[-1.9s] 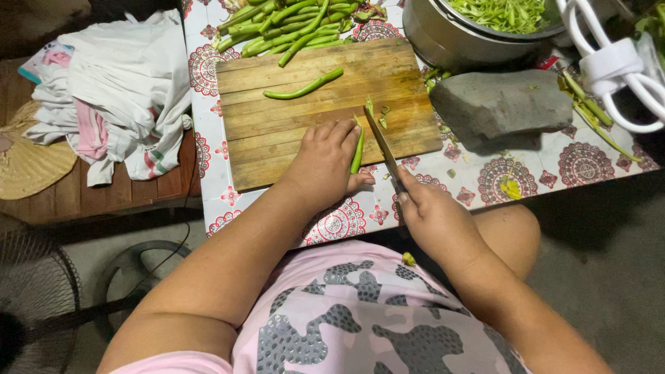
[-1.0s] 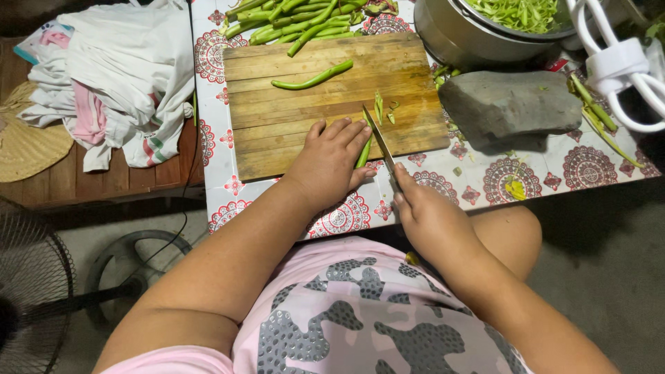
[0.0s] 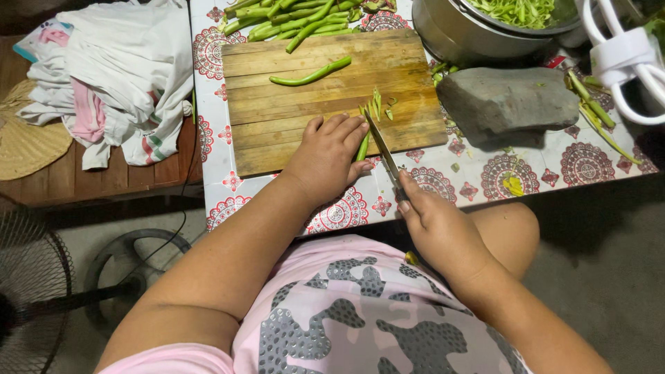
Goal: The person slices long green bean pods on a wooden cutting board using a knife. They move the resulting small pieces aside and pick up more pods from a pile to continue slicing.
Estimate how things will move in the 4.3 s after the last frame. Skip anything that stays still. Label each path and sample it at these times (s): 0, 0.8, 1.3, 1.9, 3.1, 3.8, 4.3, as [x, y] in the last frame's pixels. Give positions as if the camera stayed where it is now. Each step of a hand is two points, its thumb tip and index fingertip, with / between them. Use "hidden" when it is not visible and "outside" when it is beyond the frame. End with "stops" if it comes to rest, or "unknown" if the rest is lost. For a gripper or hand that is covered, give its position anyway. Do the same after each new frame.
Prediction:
right hand: [401, 206]/[400, 172] [397, 192]/[396, 160] [395, 197]/[393, 165] [398, 203]/[397, 169] [399, 205]/[396, 170] [395, 202]/[393, 167] [396, 196]/[393, 162]

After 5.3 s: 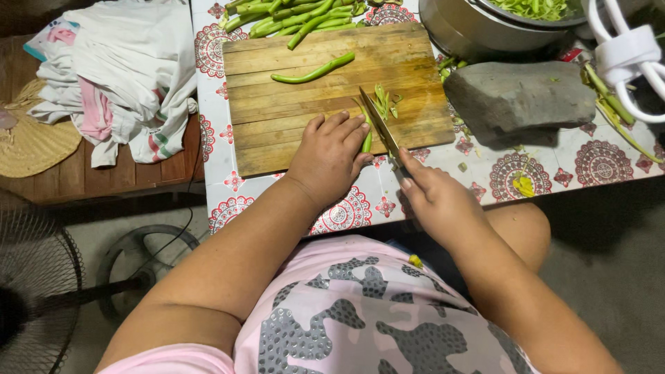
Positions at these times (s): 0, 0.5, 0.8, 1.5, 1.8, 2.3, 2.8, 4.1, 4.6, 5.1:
kitchen knife with black handle: [390, 146] [390, 153] [388, 153] [393, 143] [387, 153] [380, 146] [382, 148] [376, 135] [385, 152] [383, 151]
right hand: [406, 187]/[403, 151] [406, 200]/[403, 163] [400, 197]/[398, 160] [402, 178]/[401, 145] [398, 196]/[396, 160] [389, 188]/[388, 153] [394, 186]/[392, 152] [385, 174]/[384, 142] [397, 195]/[395, 162] [395, 196]/[392, 161]

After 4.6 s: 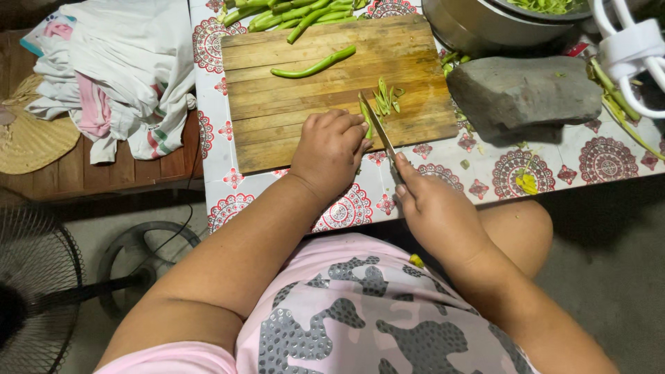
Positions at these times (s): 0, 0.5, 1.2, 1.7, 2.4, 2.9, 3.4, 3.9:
short green bean pod: [368, 123] [368, 125] [369, 125] [369, 126] [371, 127] [376, 136] [371, 130] [370, 134]

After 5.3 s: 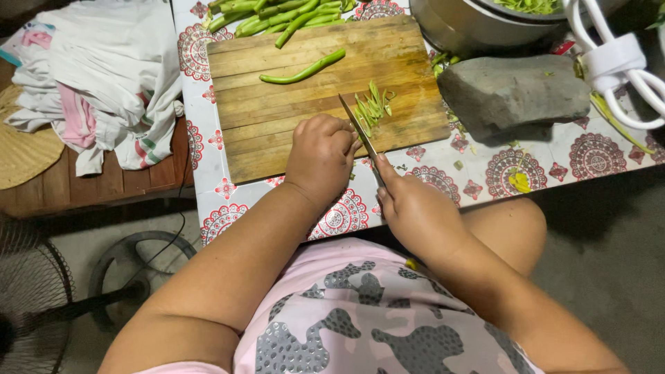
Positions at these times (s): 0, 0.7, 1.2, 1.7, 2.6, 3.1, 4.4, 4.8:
kitchen knife with black handle: [370, 150] [429, 125] [443, 137] [447, 139] [450, 143] [447, 141] [440, 132] [433, 130]
long curved green bean pod: [304, 73] [304, 73] [304, 73] [304, 73] [304, 73] hidden [334, 111] [337, 105]
bunch of thin green bean slices: [372, 109] [372, 109] [387, 116] [381, 127] outside outside hidden hidden
left hand: [358, 141]/[354, 141] [365, 127]/[364, 129] [371, 131]/[415, 117] [382, 136]/[397, 126] outside outside [342, 122]/[333, 111] [335, 123]/[339, 117]
right hand: [381, 193]/[380, 158] [432, 172]/[437, 132] [444, 184]/[454, 144] [449, 186]/[458, 146] [450, 189]/[462, 149] [449, 193]/[459, 154] [432, 184]/[448, 137] [434, 173]/[446, 133]

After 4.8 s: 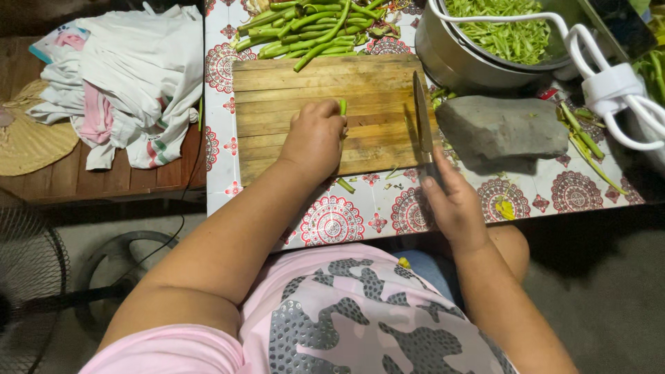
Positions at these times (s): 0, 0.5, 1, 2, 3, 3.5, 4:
kitchen knife with black handle: [426, 143] [415, 159] [414, 155] [363, 150] [365, 150] [364, 155] [353, 134]
right hand: [426, 182]/[437, 147] [421, 187]/[425, 161] [420, 186]/[426, 160] [368, 188]/[373, 155] [370, 185]/[371, 154] [371, 190]/[371, 159] [358, 164]/[359, 137]

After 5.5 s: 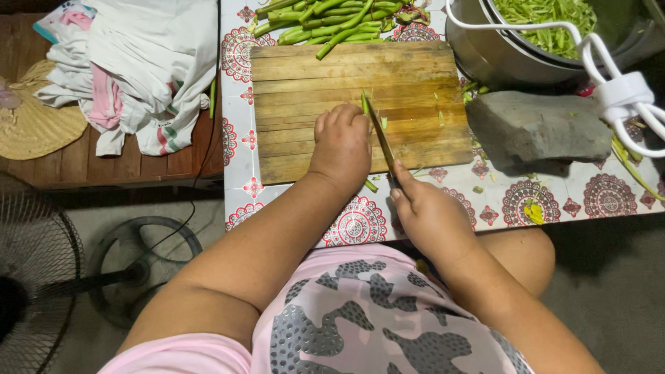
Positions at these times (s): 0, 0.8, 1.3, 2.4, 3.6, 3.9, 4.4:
kitchen knife with black handle: [389, 156] [376, 134] [386, 155] [393, 156] [380, 147] [393, 157] [387, 160]
long curved green bean pod: [365, 109] [364, 113] [364, 115] [363, 118] [365, 122] [363, 121] [365, 129]
right hand: [394, 195]/[394, 163] [378, 166]/[380, 136] [395, 196]/[394, 164] [400, 196]/[399, 164] [388, 187]/[384, 155] [403, 197]/[400, 163] [399, 204]/[395, 169]

